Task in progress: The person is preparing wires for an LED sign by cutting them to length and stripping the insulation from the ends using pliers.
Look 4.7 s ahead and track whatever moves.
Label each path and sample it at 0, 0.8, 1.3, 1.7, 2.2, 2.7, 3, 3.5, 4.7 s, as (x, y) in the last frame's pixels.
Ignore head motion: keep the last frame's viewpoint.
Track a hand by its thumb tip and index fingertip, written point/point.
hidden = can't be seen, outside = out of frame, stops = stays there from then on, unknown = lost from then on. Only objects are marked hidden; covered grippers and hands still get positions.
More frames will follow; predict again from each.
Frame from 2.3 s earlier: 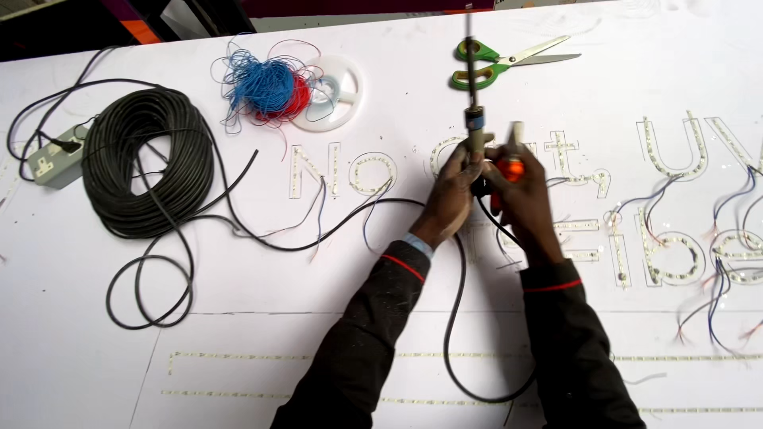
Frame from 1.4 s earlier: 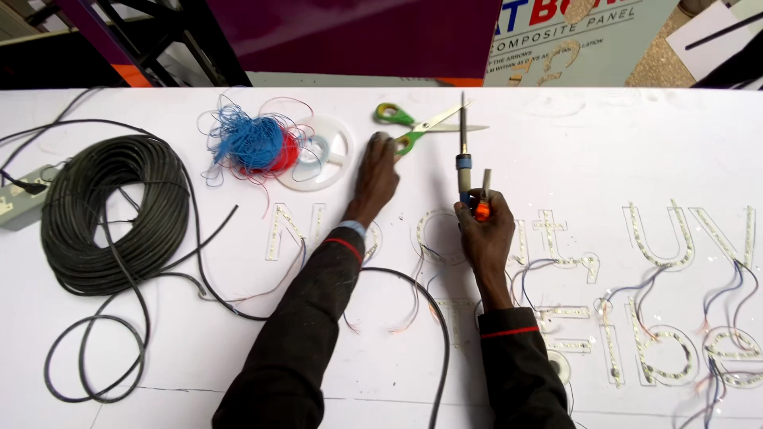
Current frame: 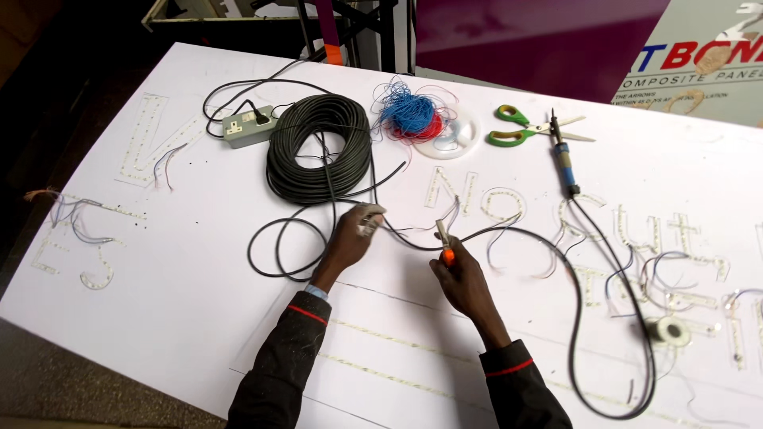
orange-handled pliers: (447, 250) (363, 237) (443, 280) (516, 365) outside (438, 373) (380, 371) (361, 361) (360, 365)
long black cable with coil: (320, 150) (316, 150) (298, 160) (303, 178) (303, 206) (296, 184) (284, 185) (270, 189) (313, 170)
left hand: (380, 215)/(384, 210) (340, 278)/(330, 241) (262, 227)/(258, 218) (313, 286)/(300, 267) (434, 419)/(455, 396) (361, 364)/(370, 352) (342, 356)/(339, 349) (315, 362)/(316, 358) (319, 227)/(333, 233)
right hand: (433, 266)/(436, 241) (340, 244)/(346, 237) (416, 262)/(426, 265) (488, 346)/(493, 335) outside/(458, 398) (409, 378)/(422, 353) (376, 391)/(374, 364) (371, 377)/(360, 360) (377, 384)/(370, 370)

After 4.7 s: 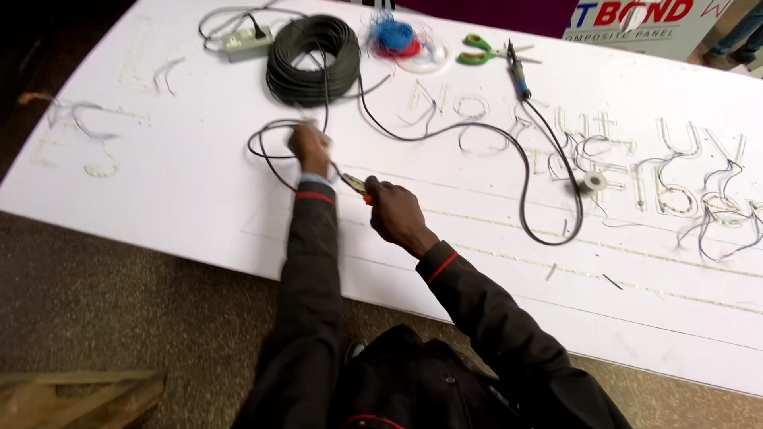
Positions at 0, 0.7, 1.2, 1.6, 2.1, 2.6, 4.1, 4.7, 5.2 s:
orange-handled pliers: (364, 193) (555, 247) (540, 216) (502, 199) (437, 211) (436, 204) (432, 203) (418, 207) (412, 207)
long black cable with coil: (314, 62) (352, 56) (344, 52) (330, 53) (333, 49) (334, 50) (338, 43) (334, 48) (332, 48)
short black cable sheath piece: hidden hidden hidden hidden hidden hidden (455, 163) (434, 163) (442, 178)
left hand: (316, 123)/(327, 132) (366, 121)/(354, 89) (421, 192)/(423, 186) (392, 201)/(396, 199) (424, 201)/(425, 199) (431, 191)/(430, 201) (425, 187)/(422, 203) (411, 196)/(406, 207) (395, 201)/(397, 211)
right hand: (378, 208)/(372, 197) (536, 252)/(536, 249) (535, 202)/(512, 195) (480, 195)/(484, 182) (439, 230)/(436, 201) (443, 229)/(435, 205) (425, 220)/(423, 207) (427, 233)/(418, 201) (423, 223)/(411, 206)

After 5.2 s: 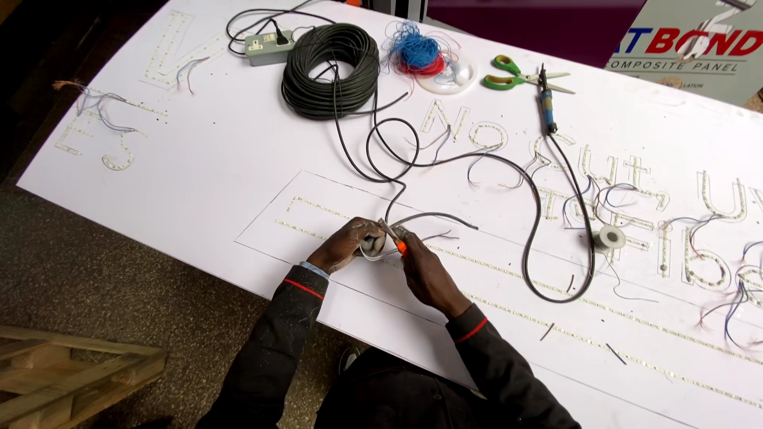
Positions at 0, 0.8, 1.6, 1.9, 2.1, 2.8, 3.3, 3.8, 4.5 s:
orange-handled pliers: (397, 242) (398, 238) (401, 234) (394, 232) (395, 233) (393, 240) (412, 241) (419, 258) (462, 225)
short black cable sheath piece: (433, 214) (437, 212) (448, 214) (442, 211) (440, 208) (433, 195) (457, 194) (413, 227) (505, 189)
left hand: (382, 232)/(383, 243) (384, 236)/(377, 242) (388, 226)/(390, 235) (380, 225)/(382, 233) (384, 227)/(382, 236) (380, 234)/(385, 236) (397, 231)/(405, 231) (398, 248)/(389, 256) (389, 221)/(401, 224)
right hand: (406, 260)/(396, 241) (393, 248)/(398, 237) (406, 243)/(404, 232) (401, 243)/(396, 230) (398, 247)/(397, 233) (404, 248)/(399, 240) (409, 248)/(411, 239) (402, 280)/(410, 279) (455, 230)/(461, 225)

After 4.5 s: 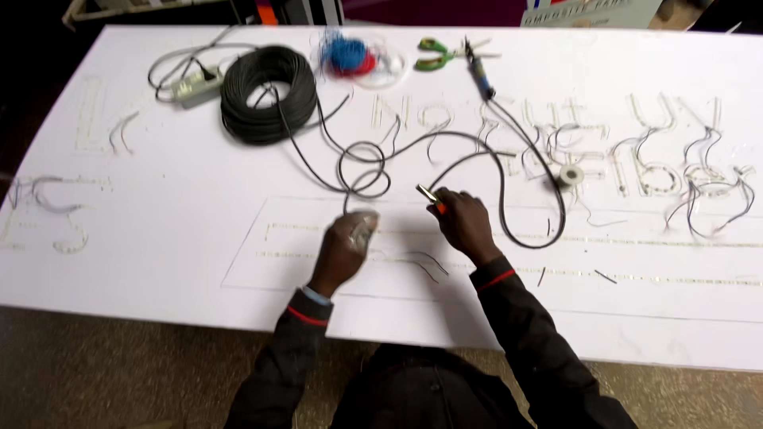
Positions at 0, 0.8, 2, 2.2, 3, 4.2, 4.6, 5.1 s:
orange-handled pliers: (436, 204) (341, 189) (429, 206) (430, 203) (416, 208) (520, 239) (501, 216) (511, 175)
long black cable with coil: (268, 95) (249, 101) (274, 96) (271, 96) (265, 94) (278, 103) (281, 94) (278, 96)
short black cable sheath piece: (466, 157) (277, 214) stops
left hand: (369, 219)/(380, 219) (356, 232)/(348, 230) (356, 187)/(372, 191) (280, 152)/(304, 169) (388, 189)/(385, 184) (221, 95)/(218, 90) (422, 191)/(432, 168) (400, 177)/(402, 172)
right hand: (432, 210)/(436, 204) (353, 194)/(334, 169) (427, 217)/(432, 208) (430, 215)/(433, 206) (415, 225)/(418, 212) (503, 245)/(509, 244) (479, 224)/(476, 217) (489, 181)/(493, 162)

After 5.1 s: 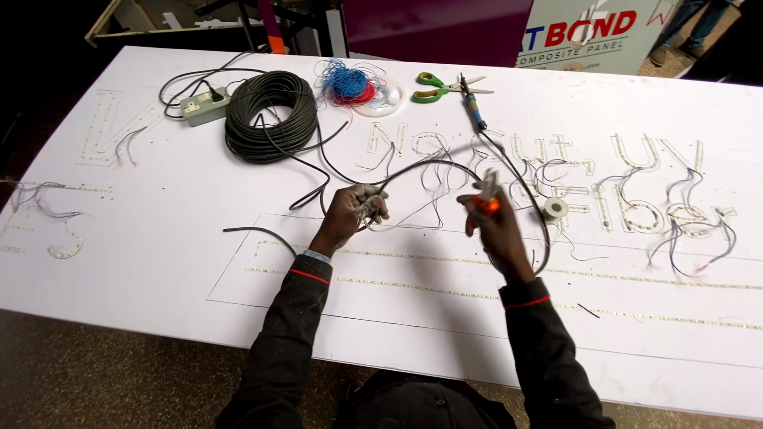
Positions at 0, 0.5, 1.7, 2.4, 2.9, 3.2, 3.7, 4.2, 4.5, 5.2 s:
orange-handled pliers: (489, 201) (398, 215) (408, 217) (457, 228) (457, 234) (449, 228) (432, 229) (403, 224) (391, 200) (320, 206)
long black cable with coil: (271, 117) (267, 118) (268, 120) (291, 115) (298, 104) (289, 102) (285, 101) (274, 108) (266, 111) (251, 117)
short black cable sheath piece: hidden (417, 177) (445, 177) (488, 200) (486, 201) (472, 208) (451, 208) (425, 194) (425, 157) (257, 228)
left hand: (383, 198)/(387, 194) (379, 207)/(378, 211) (395, 215)/(397, 227) (451, 220)/(446, 236) (453, 225)/(446, 237) (435, 222)/(428, 226) (421, 217)/(418, 232) (391, 214)/(385, 228) (381, 223)/(376, 225) (344, 227)/(355, 228)
right hand: (468, 206)/(473, 189) (397, 233)/(394, 203) (405, 222)/(408, 214) (447, 232)/(448, 205) (446, 241)/(453, 238) (430, 237)/(436, 235) (436, 248)/(435, 214) (388, 240)/(397, 222) (389, 216)/(392, 200) (336, 205)/(316, 198)

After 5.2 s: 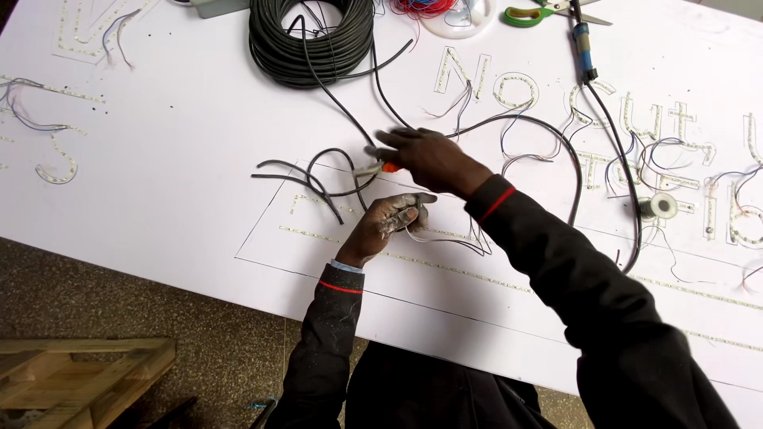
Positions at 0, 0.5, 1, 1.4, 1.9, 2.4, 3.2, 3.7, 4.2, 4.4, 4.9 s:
orange-handled pliers: (384, 168) (464, 195) (467, 216) (488, 219) (514, 218) outside (736, 220) (704, 208) (727, 194) (666, 221) (532, 233)
long black cable with coil: (311, 33) (324, 19) (348, 22) (350, 19) (363, 23) (383, 30) (414, 32) (403, 23) (389, 25) (384, 24) (361, 20)
left hand: (418, 205)/(430, 207) (448, 195)/(455, 188) (438, 216)/(441, 201) (360, 120)/(337, 116) (498, 220)/(496, 212) (491, 187)/(488, 191) (493, 187)/(486, 201) (489, 189)/(481, 196) (486, 192)/(477, 196) (486, 193)/(477, 194) (485, 211)/(494, 212)
right hand: (405, 169)/(379, 157) (448, 201)/(445, 187) (453, 229)/(452, 215) (477, 231)/(473, 222) (499, 228)/(504, 207) outside (721, 224)/(730, 220) (693, 209)/(690, 204) (712, 206)/(703, 197) (666, 233)/(645, 228) (527, 245)/(516, 238)

